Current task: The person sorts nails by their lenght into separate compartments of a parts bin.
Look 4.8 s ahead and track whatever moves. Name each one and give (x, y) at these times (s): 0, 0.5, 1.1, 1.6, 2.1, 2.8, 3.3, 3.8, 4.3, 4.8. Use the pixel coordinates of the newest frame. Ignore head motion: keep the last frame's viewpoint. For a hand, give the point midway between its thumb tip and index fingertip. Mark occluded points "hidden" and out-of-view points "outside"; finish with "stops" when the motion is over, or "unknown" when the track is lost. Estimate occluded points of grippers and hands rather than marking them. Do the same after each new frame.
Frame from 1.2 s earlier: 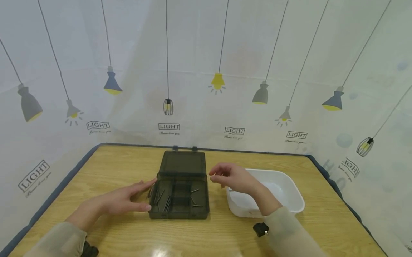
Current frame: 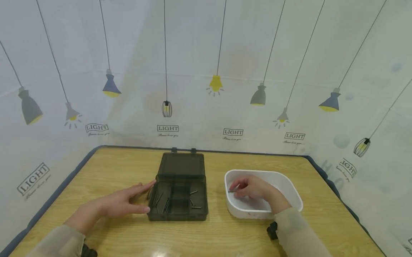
short metal nail: (231, 191) (231, 194) (232, 195) (234, 192) (235, 186) (228, 178) (218, 175) (203, 179) (198, 186) (195, 204)
right hand: (232, 190) (231, 191) (232, 192) (232, 191) (233, 184) (229, 176) (219, 171) (205, 177) (199, 181) (208, 178)

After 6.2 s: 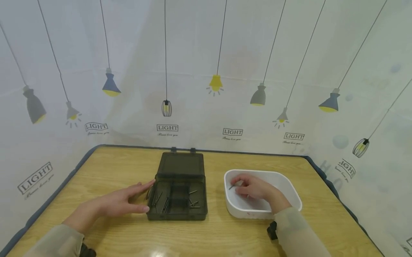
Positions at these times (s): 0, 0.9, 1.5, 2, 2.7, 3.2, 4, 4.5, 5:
short metal nail: (231, 187) (234, 194) (235, 194) (233, 188) (226, 179) (211, 181) (194, 203) stops
right hand: (233, 186) (235, 191) (235, 191) (233, 185) (226, 176) (211, 175) (226, 179) (249, 199) (234, 200)

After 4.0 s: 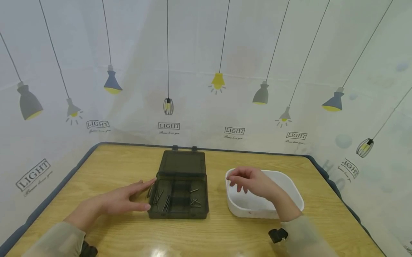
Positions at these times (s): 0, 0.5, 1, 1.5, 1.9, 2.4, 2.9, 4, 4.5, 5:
right hand: (228, 178) (251, 198) (235, 199) (239, 196) (232, 177) (207, 155) (199, 153) (204, 162) (203, 161) (205, 158)

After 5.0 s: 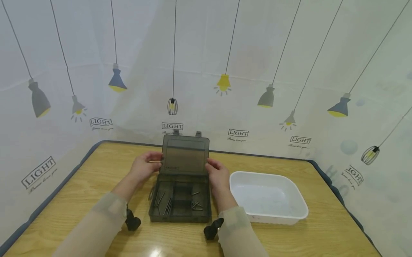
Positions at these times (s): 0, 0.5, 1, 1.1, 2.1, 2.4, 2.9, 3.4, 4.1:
dark translucent parts box with hinged lid: (182, 183) (182, 181) (182, 181) (182, 181) (180, 191) stops
left hand: (166, 158) (164, 154) (163, 150) (163, 149) (158, 162) (157, 173) (156, 195) (157, 202) (173, 201)
right hand: (207, 160) (210, 155) (210, 154) (211, 153) (207, 165) (205, 177) (200, 199) (199, 205) (190, 203)

